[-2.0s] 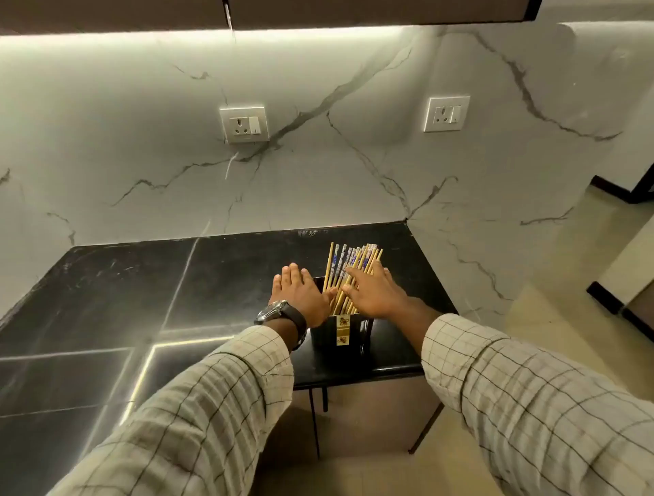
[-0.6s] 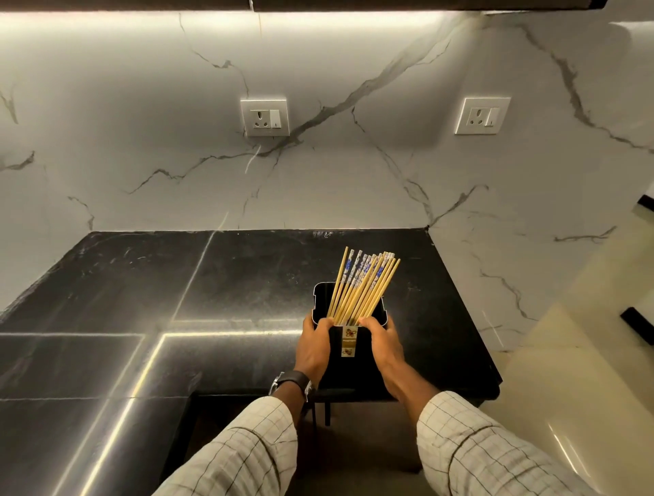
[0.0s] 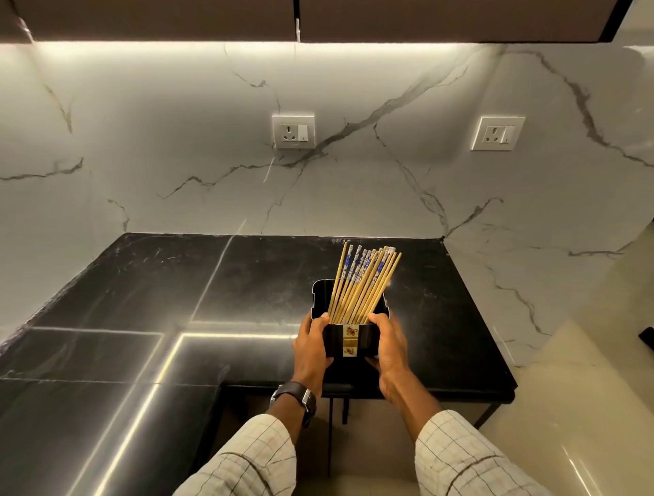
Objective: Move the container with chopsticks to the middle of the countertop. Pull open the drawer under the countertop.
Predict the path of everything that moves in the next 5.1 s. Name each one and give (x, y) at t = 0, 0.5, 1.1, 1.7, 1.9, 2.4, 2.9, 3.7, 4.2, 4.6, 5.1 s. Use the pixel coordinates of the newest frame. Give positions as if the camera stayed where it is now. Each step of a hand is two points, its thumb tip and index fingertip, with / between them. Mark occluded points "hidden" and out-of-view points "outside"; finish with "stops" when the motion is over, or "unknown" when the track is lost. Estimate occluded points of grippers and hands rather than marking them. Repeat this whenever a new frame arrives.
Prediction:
black plastic container: (350, 325) (285, 370) outside outside hidden hidden hidden hidden hidden hidden hidden
left hand: (323, 318)/(329, 316) (249, 368)/(260, 361) outside unknown
right hand: (372, 314)/(368, 308) (304, 359)/(302, 341) outside/(170, 447) outside unknown

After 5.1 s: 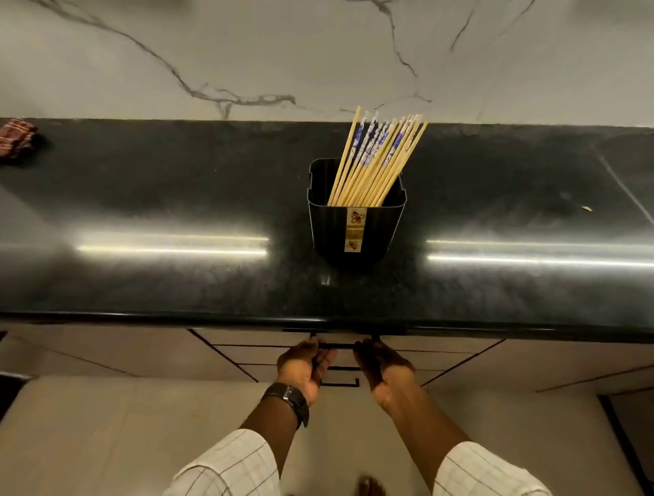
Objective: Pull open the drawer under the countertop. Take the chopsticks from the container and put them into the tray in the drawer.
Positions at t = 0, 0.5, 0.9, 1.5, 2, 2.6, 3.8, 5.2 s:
kitchen drawer with black handle: (345, 340) (348, 341) (346, 352) (346, 362) (347, 363) (352, 362) (347, 356) (347, 356)
left hand: (321, 349)/(322, 343) (317, 379)/(317, 371) (316, 433)/(315, 424) (312, 472)/(311, 455) (310, 483)/(310, 468) (309, 494)/(310, 471) (347, 357)/(347, 379) (332, 175)/(338, 167)
right hand: (370, 347)/(367, 344) (373, 376)/(370, 367) (379, 426)/(374, 416) (380, 466)/(376, 455) (382, 479)/(378, 462) (382, 486)/(378, 471) (377, 375)/(380, 382) (413, 132)/(403, 140)

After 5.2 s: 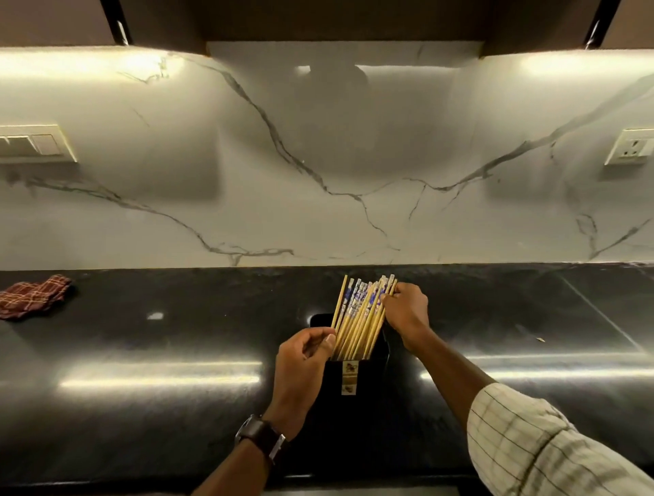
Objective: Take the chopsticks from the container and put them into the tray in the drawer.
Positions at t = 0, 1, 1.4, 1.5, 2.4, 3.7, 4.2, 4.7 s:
bunch of wooden chopsticks with blue-patterned ends: hidden (378, 316) (388, 303) (389, 294) (384, 301) (297, 349) (289, 357) (280, 356)
left hand: (329, 340)/(334, 333) (333, 343)/(339, 339) (340, 332)/(349, 330) (343, 329)/(352, 326) (362, 318)/(381, 336) (299, 336)/(316, 329) (292, 344)/(308, 332) (286, 345)/(296, 341)
right hand: (388, 296)/(381, 303) (381, 298)/(384, 303) (395, 275)/(397, 283) (393, 266)/(397, 272) (407, 265)/(407, 261) (333, 389)/(322, 392) (343, 406)/(330, 404) (328, 423)/(325, 418)

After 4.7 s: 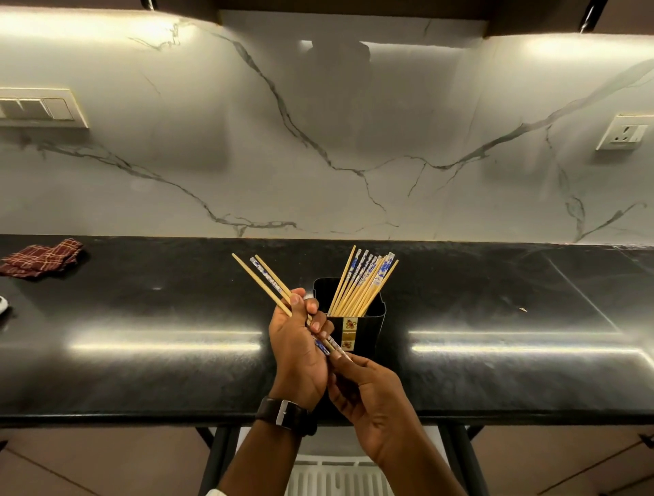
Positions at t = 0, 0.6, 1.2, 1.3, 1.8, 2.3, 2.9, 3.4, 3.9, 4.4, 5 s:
bunch of wooden chopsticks with blue-patterned ends: (290, 305) (245, 298) (305, 312) (303, 313) (256, 325) (274, 332) (347, 354) (340, 361) (317, 363) (317, 416) (325, 481)
left hand: (296, 296)/(305, 292) (237, 281)/(250, 275) (298, 305)/(308, 294) (298, 306)/(308, 296) (238, 315)/(245, 305) (254, 323)/(264, 316) (345, 338)/(359, 337) (337, 348)/(350, 343) (325, 370)/(330, 360) (300, 400)/(304, 396) (286, 471)/(290, 470)
right hand: (332, 360)/(328, 358) (438, 333)/(438, 318) (357, 357)/(362, 350) (352, 358)/(361, 350) (398, 349)/(428, 339) (364, 355)/(363, 354) (364, 296)/(357, 294) (348, 298)/(342, 294) (377, 398)/(349, 395) (375, 439)/(369, 441) (369, 478)/(365, 476)

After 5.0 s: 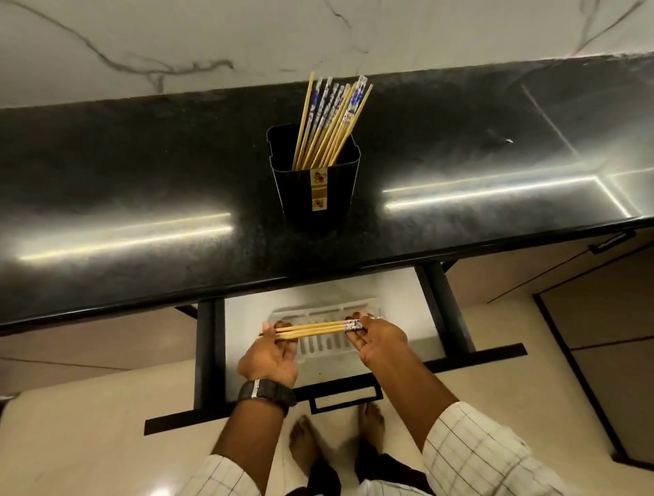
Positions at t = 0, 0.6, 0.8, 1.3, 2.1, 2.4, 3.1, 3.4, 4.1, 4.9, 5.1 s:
bunch of wooden chopsticks with blue-patterned ends: (313, 329) (320, 320) (324, 315) stops
bunch of wooden chopsticks with blue-patterned ends: hidden hidden hidden hidden hidden hidden (345, 122) (348, 103) (291, 94) (285, 181) (293, 210)
left hand: (275, 328)/(278, 326) (287, 313)/(285, 319) (297, 318)/(297, 317) (294, 317)/(289, 322) (297, 214)/(318, 217) (279, 114)/(295, 108) (290, 126)/(307, 119) (307, 124)/(313, 112) (289, 99)/(303, 94) (295, 187)/(305, 178) (274, 194)/(273, 186)
right hand: (354, 319)/(350, 318) (353, 311)/(354, 314) (351, 303)/(354, 306) (348, 301)/(351, 304) (353, 202)/(347, 202) (351, 108)/(363, 99) (353, 95)/(355, 105) (356, 61)/(361, 74) outside (338, 224)/(335, 222) (346, 247)/(342, 243)

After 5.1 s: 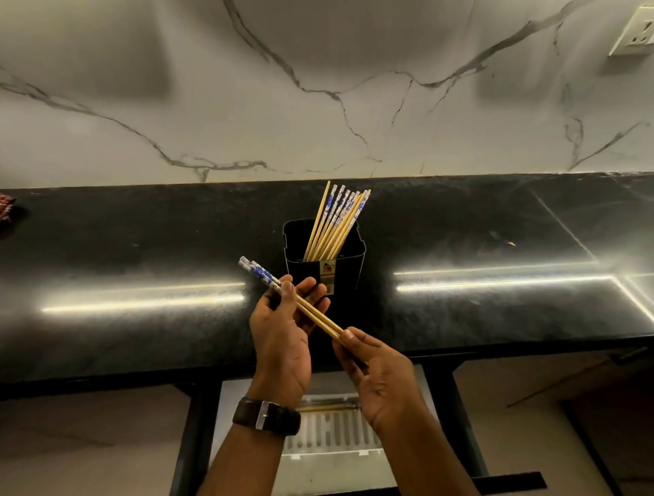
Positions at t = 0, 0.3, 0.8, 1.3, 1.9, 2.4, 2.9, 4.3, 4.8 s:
bunch of wooden chopsticks with blue-patterned ends: (298, 303) (289, 325) (305, 378) (315, 406) (355, 385) (323, 430) (324, 425) (320, 408) (320, 408)
left hand: (283, 287)/(284, 278) (258, 301)/(230, 281) (269, 361)/(246, 346) (292, 355)/(288, 331) (283, 387)/(279, 389) (285, 426)/(290, 424) (295, 428)/(296, 425) (293, 253)/(299, 254) (289, 254)/(300, 257)
right hand: (346, 343)/(342, 338) (347, 354)/(347, 348) (378, 379)/(367, 376) (311, 393)/(310, 396) (368, 377)/(364, 369) (355, 422)/(355, 419) (362, 422)/(357, 420) (348, 205)/(354, 208) (363, 207)/(354, 215)

